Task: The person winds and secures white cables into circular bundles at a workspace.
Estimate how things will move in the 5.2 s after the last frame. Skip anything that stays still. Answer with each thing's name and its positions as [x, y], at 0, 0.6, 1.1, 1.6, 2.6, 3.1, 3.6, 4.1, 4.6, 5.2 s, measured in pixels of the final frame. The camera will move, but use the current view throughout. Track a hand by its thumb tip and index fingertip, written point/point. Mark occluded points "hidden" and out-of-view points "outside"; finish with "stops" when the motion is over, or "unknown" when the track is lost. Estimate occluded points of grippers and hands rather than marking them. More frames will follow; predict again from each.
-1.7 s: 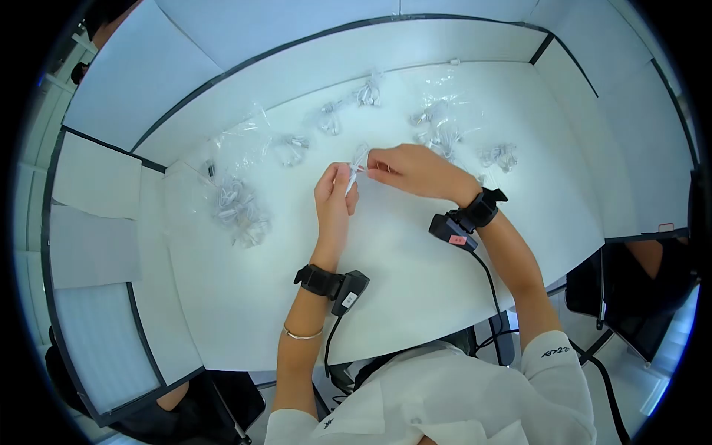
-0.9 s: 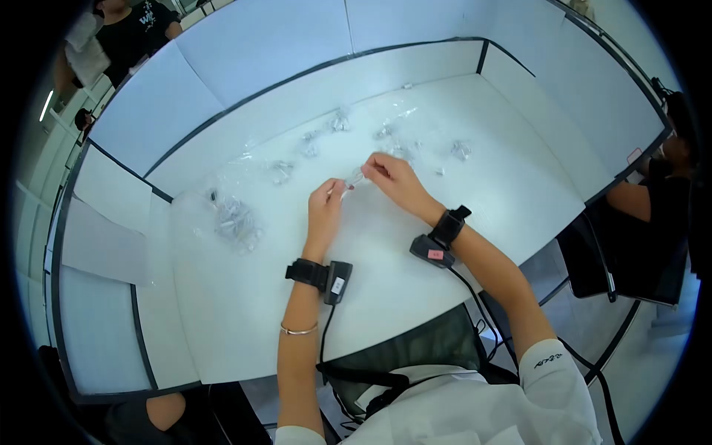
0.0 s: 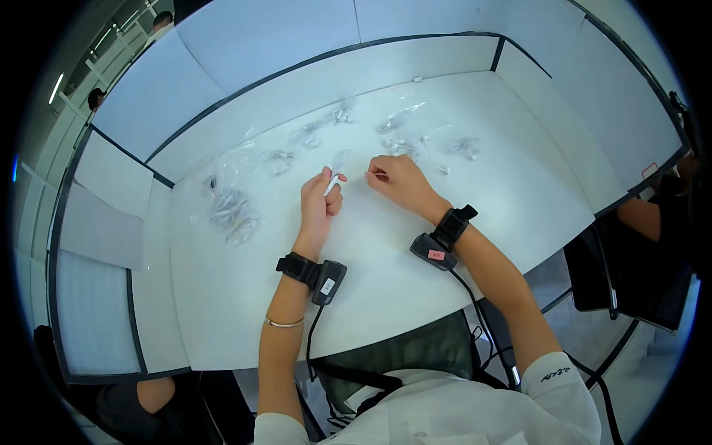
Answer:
coiled white cable: [335, 176] [345, 170] [345, 170] [340, 172] [350, 169] [349, 170] [353, 170] [352, 173] [353, 171] [347, 165]
left hand: [325, 167]/[342, 181] [333, 167]/[344, 182] [333, 168]/[342, 184] [327, 167]/[337, 189] [340, 167]/[355, 166] [339, 168]/[349, 180] [342, 164]/[351, 164] [343, 171]/[344, 178] [348, 173]/[361, 185] [350, 177]/[361, 169]
right hand: [370, 178]/[378, 177] [350, 183]/[354, 173] [352, 173]/[357, 176] [349, 182]/[352, 182] [355, 173]/[352, 175] [356, 175]/[352, 177] [355, 174]/[351, 174] [355, 178]/[358, 181] [357, 177]/[360, 178] [357, 170]/[359, 168]

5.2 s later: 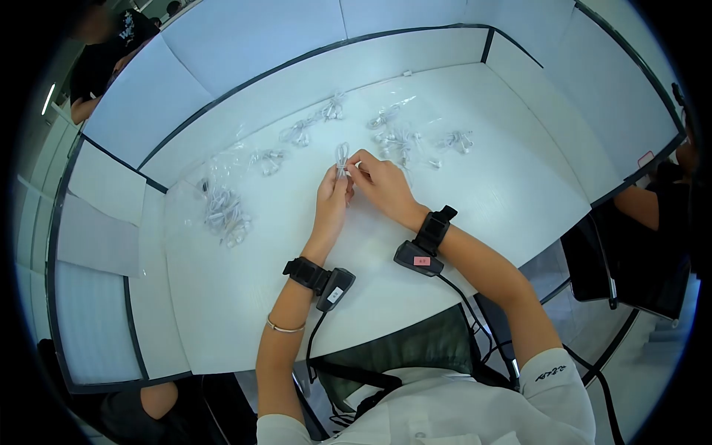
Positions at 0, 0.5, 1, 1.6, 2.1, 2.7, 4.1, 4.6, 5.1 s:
left hand: [344, 175]/[355, 167] [342, 179]/[349, 166] [332, 169]/[344, 167] [328, 168]/[337, 170] [331, 173]/[337, 162] [339, 171]/[340, 176] [328, 170]/[335, 177] [332, 169]/[344, 175] [333, 169]/[341, 167]

